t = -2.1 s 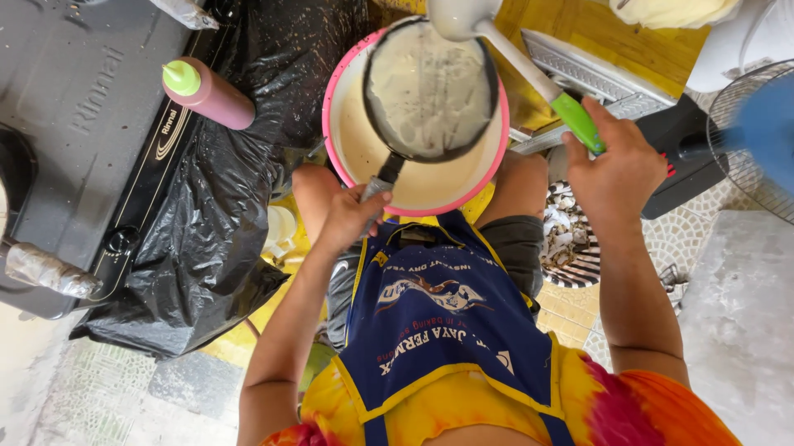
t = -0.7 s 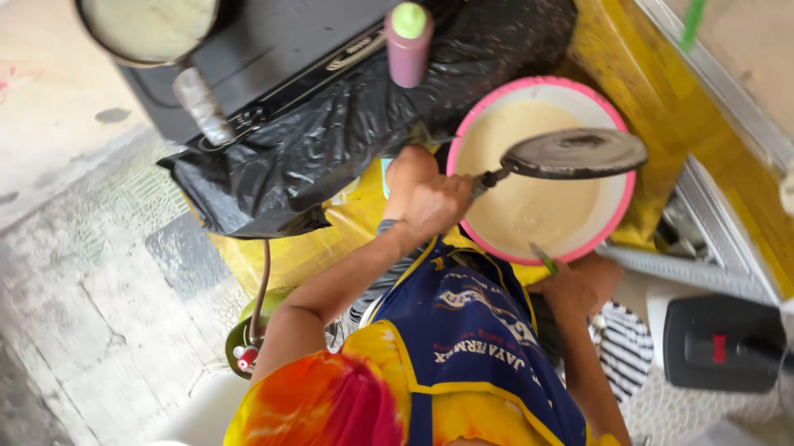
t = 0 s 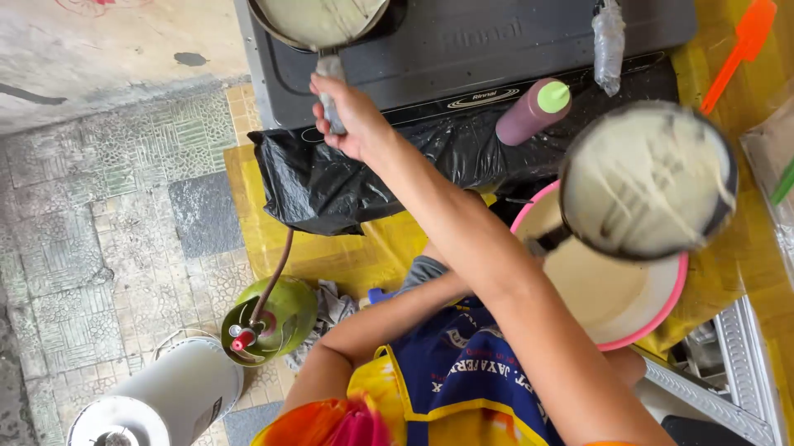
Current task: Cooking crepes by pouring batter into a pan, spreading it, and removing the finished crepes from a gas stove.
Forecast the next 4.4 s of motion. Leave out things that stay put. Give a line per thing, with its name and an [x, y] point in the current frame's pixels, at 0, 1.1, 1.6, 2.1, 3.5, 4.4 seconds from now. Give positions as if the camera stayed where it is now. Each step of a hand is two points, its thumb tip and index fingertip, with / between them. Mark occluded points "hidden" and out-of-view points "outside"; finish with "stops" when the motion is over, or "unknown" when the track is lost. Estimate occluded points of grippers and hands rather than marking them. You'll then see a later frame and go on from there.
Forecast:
small black crepe pan with wrapped handle: [648, 181] [348, 27] stops
small black crepe pan with wrapped handle: [320, 12] outside hidden hidden [584, 265] [555, 192]
chocolate squeeze bottle with green cap: [531, 113] [531, 113] [531, 113] [531, 113] [636, 343] [715, 254]
right hand: [317, 78]/[312, 88] outside outside outside [607, 352]/[638, 312] [705, 244]/[752, 221]

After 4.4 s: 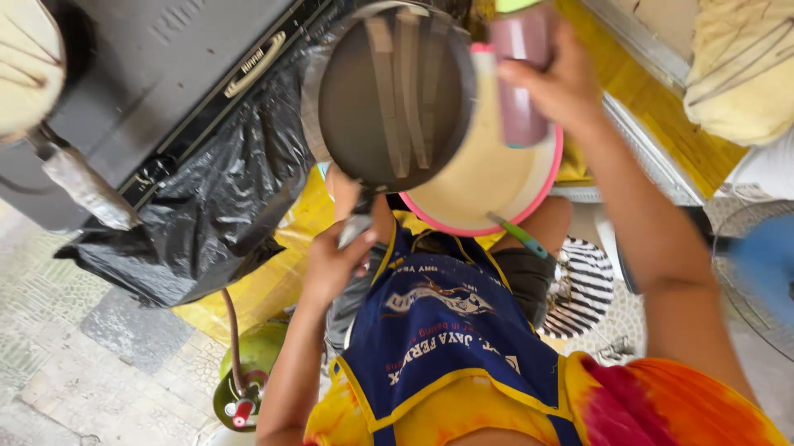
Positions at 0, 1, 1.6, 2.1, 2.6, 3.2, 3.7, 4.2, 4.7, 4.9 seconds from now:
small black crepe pan with wrapped handle: [391, 97] [438, 122] [443, 102] [425, 71] [442, 56] [481, 139] [505, 129] [481, 109] [498, 136] [504, 138]
ladle with green handle: [510, 229] [517, 206] [561, 171] [551, 109] [542, 122] [532, 150] [568, 140] [604, 138] [521, 205] [511, 216]
chocolate squeeze bottle with green cap: [522, 72] [308, 58] stops
left hand: [373, 233]/[368, 238] [410, 214]/[393, 223] [410, 176]/[387, 195] [408, 142]/[402, 165] [438, 171]/[442, 181] [458, 186]/[442, 196] [460, 214]/[447, 220] [441, 199]/[426, 207] [425, 195]/[419, 179] [424, 198]/[419, 177]
right hand: [506, 69]/[532, 20] [541, 213]/[542, 221] [628, 213]/[625, 193] [599, 168]/[611, 141] [608, 196]/[618, 167] [576, 205]/[586, 185] [611, 212]/[630, 189] [633, 209]/[655, 193] [553, 230]/[552, 226] [537, 232]/[534, 225]

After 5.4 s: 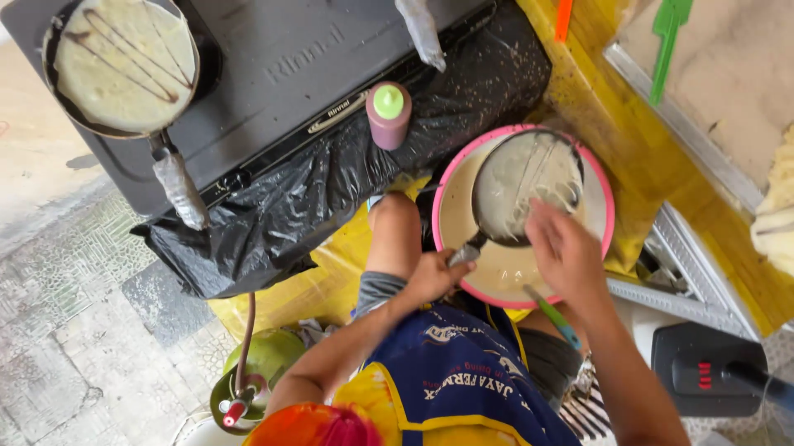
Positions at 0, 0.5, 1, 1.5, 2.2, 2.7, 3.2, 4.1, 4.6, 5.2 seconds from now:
small black crepe pan with wrapped handle: [527, 186] outside outside outside outside outside outside outside outside hidden
small black crepe pan with wrapped handle: [419, 27] outside [733, 63] [793, 78] outside [247, 75] [407, 170] [568, 235] [227, 135] [500, 203]
chocolate squeeze bottle with green cap: [388, 118] [388, 118] [388, 118] [388, 118] [388, 118] [388, 118] [555, 185] [628, 310] [414, 116] [403, 116]
left hand: [476, 267]/[466, 267] [476, 85]/[473, 111] outside/[437, 11] [486, 111]/[532, 133] [590, 193]/[585, 166] [319, 258]/[310, 245] [382, 273]/[370, 292] [491, 298]/[473, 310] [291, 302]/[297, 313] [436, 289]/[416, 298]
right hand: [518, 225]/[529, 198] outside [772, 211]/[717, 186] outside outside [388, 158]/[432, 108] [552, 193]/[573, 156] [605, 322]/[638, 307] [389, 135]/[427, 88] [560, 299]/[567, 325]

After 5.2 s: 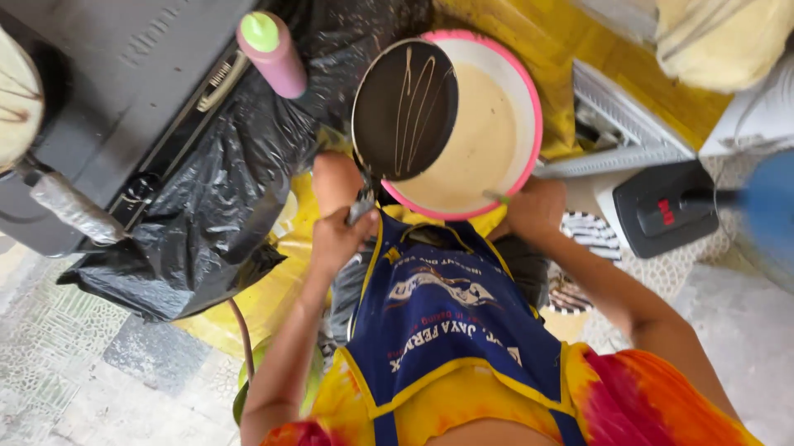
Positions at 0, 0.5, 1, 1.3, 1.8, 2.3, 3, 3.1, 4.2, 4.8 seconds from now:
small black crepe pan with wrapped handle: [404, 109] [435, 101] [440, 89] [401, 70] [430, 53] [480, 128] [492, 106] [488, 102] [475, 115] [431, 98]
ladle with green handle: [498, 197] [552, 138] [499, 112] [505, 68] [507, 111] [516, 126] [543, 128] [529, 141] [507, 180] [500, 195]
left hand: [376, 215]/[363, 232] [379, 179]/[354, 179] [397, 149]/[390, 174] [374, 142]/[375, 169] [420, 155]/[424, 174] [441, 175]/[426, 189] [437, 187]/[428, 202] [434, 184]/[426, 198] [385, 170]/[379, 180] [404, 185]/[393, 201]
right hand: [500, 183]/[516, 205] [604, 152]/[613, 157] [567, 158]/[558, 126] [563, 125]/[565, 92] [571, 169]/[569, 138] [559, 176]/[566, 149] [583, 183]/[597, 160] [580, 191]/[589, 168] [529, 193]/[529, 194] [488, 206]/[503, 182]

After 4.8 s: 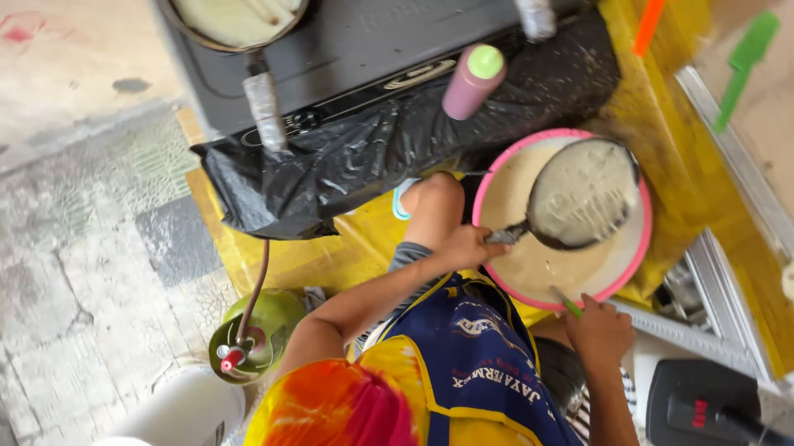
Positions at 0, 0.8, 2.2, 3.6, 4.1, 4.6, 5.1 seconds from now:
small black crepe pan with wrapped handle: [236, 12] outside hidden [536, 194] [612, 246] [505, 134] [438, 108]
small black crepe pan with wrapped handle: [583, 193] [302, 43] hidden [299, 119] stops
ladle with green handle: [567, 302] [585, 312] [585, 312] [585, 312] [585, 312] [585, 312] [588, 305]
chocolate squeeze bottle with green cap: [473, 82] [473, 82] [473, 82] [630, 272] [703, 313] [658, 172] [562, 124]
left hand: [510, 247]/[488, 253] [332, 100]/[339, 124] unknown
right hand: [564, 308]/[585, 295] outside/[289, 12] outside [594, 258]/[619, 225] [654, 307]/[693, 295] [647, 163]/[681, 139] [496, 162]/[519, 133]

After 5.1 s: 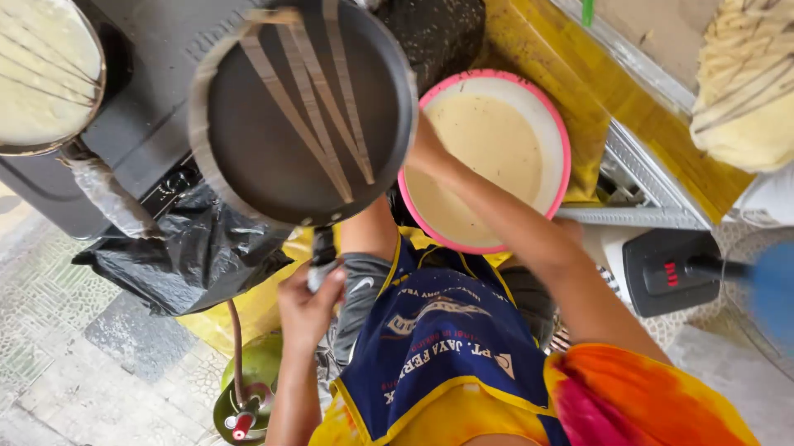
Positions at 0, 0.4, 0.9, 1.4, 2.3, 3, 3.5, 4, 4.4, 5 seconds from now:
small black crepe pan with wrapped handle: [304, 111] [456, 155] [478, 141] [485, 120] [526, 129] [529, 154] [546, 158] [522, 140] [517, 149] [495, 136]
ladle with green handle: [535, 234] [534, 228] [598, 197] [567, 159] [563, 168] [616, 175] [620, 156] [559, 215] [536, 233] [543, 223]
chocolate squeeze bottle with green cap: [417, 84] [332, 73] stops
left hand: [342, 272]/[338, 272] [421, 241]/[403, 253] [416, 204]/[392, 199] [442, 173]/[430, 197] [473, 186]/[468, 212] [468, 234]/[457, 244] [476, 238]/[467, 251] [432, 204]/[415, 205] [426, 210]/[421, 211] [461, 210]/[450, 224]
right hand: [385, 142]/[394, 106] [550, 235]/[552, 243] [662, 234]/[655, 205] [626, 213]/[622, 183] [621, 224]/[617, 198] [641, 244]/[658, 219] [638, 229]/[659, 201] [589, 253]/[589, 239] [557, 240]/[556, 243] [435, 25]/outside

